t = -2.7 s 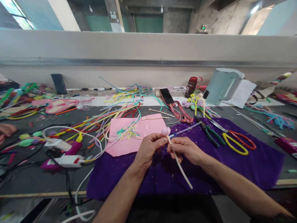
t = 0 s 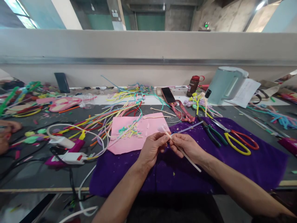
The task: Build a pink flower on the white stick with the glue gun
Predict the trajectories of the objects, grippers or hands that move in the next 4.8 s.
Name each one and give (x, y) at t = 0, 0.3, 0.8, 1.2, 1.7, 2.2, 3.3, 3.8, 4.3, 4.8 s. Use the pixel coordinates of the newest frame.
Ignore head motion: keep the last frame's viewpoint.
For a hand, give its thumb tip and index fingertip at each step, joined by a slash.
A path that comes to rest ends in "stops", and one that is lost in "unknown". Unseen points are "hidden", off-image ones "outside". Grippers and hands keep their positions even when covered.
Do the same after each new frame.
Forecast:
white stick with pink flower: (179, 149) (179, 149) (170, 149) (172, 151) (175, 146) (173, 150) (167, 145) (166, 143) (160, 147) (159, 149)
left hand: (168, 137)/(169, 135) (169, 138)/(170, 140) (172, 140)/(170, 143) (169, 138)/(167, 141) (168, 137)/(168, 135) (167, 137)/(168, 137) (163, 135)/(166, 133) (161, 131)/(164, 130) (159, 131)/(160, 134) (161, 132)/(163, 136)
right hand: (173, 138)/(171, 144) (172, 139)/(170, 146) (174, 136)/(172, 136) (169, 145)/(169, 142) (171, 142)/(171, 145) (170, 144)/(171, 148) (167, 147)/(169, 153) (166, 146)/(167, 152) (179, 133)/(179, 138) (177, 144)/(178, 136)

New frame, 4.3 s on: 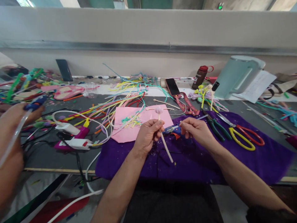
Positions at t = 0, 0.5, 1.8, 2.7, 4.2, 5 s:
white stick with pink flower: (163, 138) (162, 140) (151, 154) (149, 154) (149, 154) (151, 154)
blue glue gun: (174, 129) (175, 129) (169, 123) stops
left hand: (163, 122)/(163, 125) (164, 123)/(166, 127) (156, 141)/(158, 148) (150, 142)/(154, 150) (151, 142)/(155, 149) (153, 139)/(157, 145)
right hand: (183, 124)/(182, 130) (179, 136)/(180, 128) (179, 122)/(178, 121) (141, 122)/(141, 121) (142, 117)/(143, 118) (167, 126)/(166, 122)

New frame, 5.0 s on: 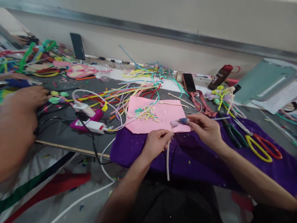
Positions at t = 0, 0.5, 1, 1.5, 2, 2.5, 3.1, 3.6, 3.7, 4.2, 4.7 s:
white stick with pink flower: (168, 147) (172, 144) (183, 141) (181, 143) (182, 142) (182, 143) (181, 143) (182, 143) stops
left hand: (173, 134)/(173, 139) (180, 133)/(175, 136) (199, 122)/(193, 122) (193, 121)/(189, 124) (192, 120)/(188, 122) (192, 118)/(189, 123) (194, 122)/(189, 123) (194, 121)/(190, 124) (194, 121)/(190, 124) (196, 124)/(192, 126) (197, 126)/(192, 128)
right hand: (190, 123)/(187, 118) (194, 124)/(192, 124) (198, 123)/(195, 124) (195, 125)/(192, 125) (198, 121)/(194, 123) (196, 123)/(195, 124) (196, 124)/(194, 125) (196, 125)/(194, 127) (196, 125)/(194, 126) (196, 126)/(194, 126) (201, 128)/(197, 129)

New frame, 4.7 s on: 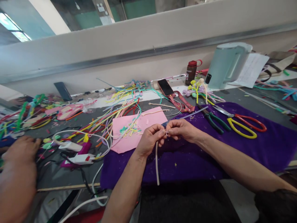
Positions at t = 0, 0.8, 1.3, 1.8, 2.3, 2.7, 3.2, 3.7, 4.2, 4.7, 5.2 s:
white stick with pink flower: (156, 152) (156, 154) (157, 153) (157, 153) (156, 154) (157, 153) (155, 153) (150, 147) (155, 152) (159, 154) (155, 155)
blue glue gun: (166, 124) (166, 124) (166, 124) (166, 124) (166, 124) (166, 124) (166, 124) (166, 124) (166, 124) (166, 124) (173, 123)
left hand: (165, 131)/(164, 133) (170, 137)/(167, 138) (165, 130)/(164, 132) (167, 132)/(167, 129) (168, 132)/(167, 135) (156, 128)/(155, 135) (160, 140)/(156, 142) (149, 133)/(149, 134) (154, 134)/(156, 137) (158, 135)/(159, 139) (155, 134)/(155, 138)
right hand: (169, 132)/(168, 133) (174, 140)/(172, 140) (170, 131)/(170, 133) (170, 129)/(171, 131) (168, 130)/(170, 132) (171, 127)/(173, 129) (169, 129)/(171, 130) (165, 137)/(166, 138) (160, 137)/(161, 138) (161, 141)/(159, 142) (175, 120)/(179, 122)

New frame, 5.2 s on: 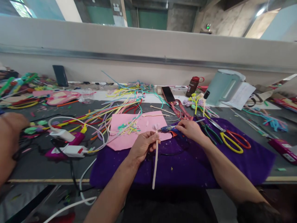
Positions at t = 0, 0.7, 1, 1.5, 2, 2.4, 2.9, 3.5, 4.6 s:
white stick with pink flower: (156, 155) (156, 151) stops
blue glue gun: (174, 128) (174, 126) (173, 124) (178, 122) (177, 129) (176, 130) (176, 130) stops
left hand: (159, 135)/(158, 139) (156, 134)/(156, 138) (153, 132)/(153, 136) (152, 131)/(151, 134) (153, 131)/(153, 135) stops
right hand: (177, 126)/(179, 128) (177, 130)/(181, 133) (176, 124)/(175, 129) (176, 133)/(171, 132) (174, 139)/(170, 140) (173, 139)/(172, 144) (172, 140)/(172, 143) (172, 141)/(176, 147) (172, 142)/(174, 147)

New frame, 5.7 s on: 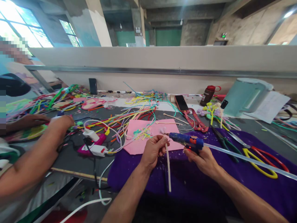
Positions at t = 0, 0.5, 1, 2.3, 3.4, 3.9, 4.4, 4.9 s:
white stick with pink flower: (168, 158) (168, 158) (166, 161) (171, 169) (161, 166) (160, 169) stops
blue glue gun: (189, 141) (189, 141) (186, 134) (182, 137) stops
left hand: (167, 138)/(167, 141) (167, 139)/(167, 142) (166, 138)/(166, 141) (177, 147)/(177, 152) (180, 157)/(178, 160) (179, 160)/(180, 163) stops
right hand: (186, 151)/(185, 152) (186, 152)/(186, 154) (188, 136)/(187, 142) (182, 155)/(178, 152) (189, 148)/(188, 151) (188, 152)/(188, 155) stops

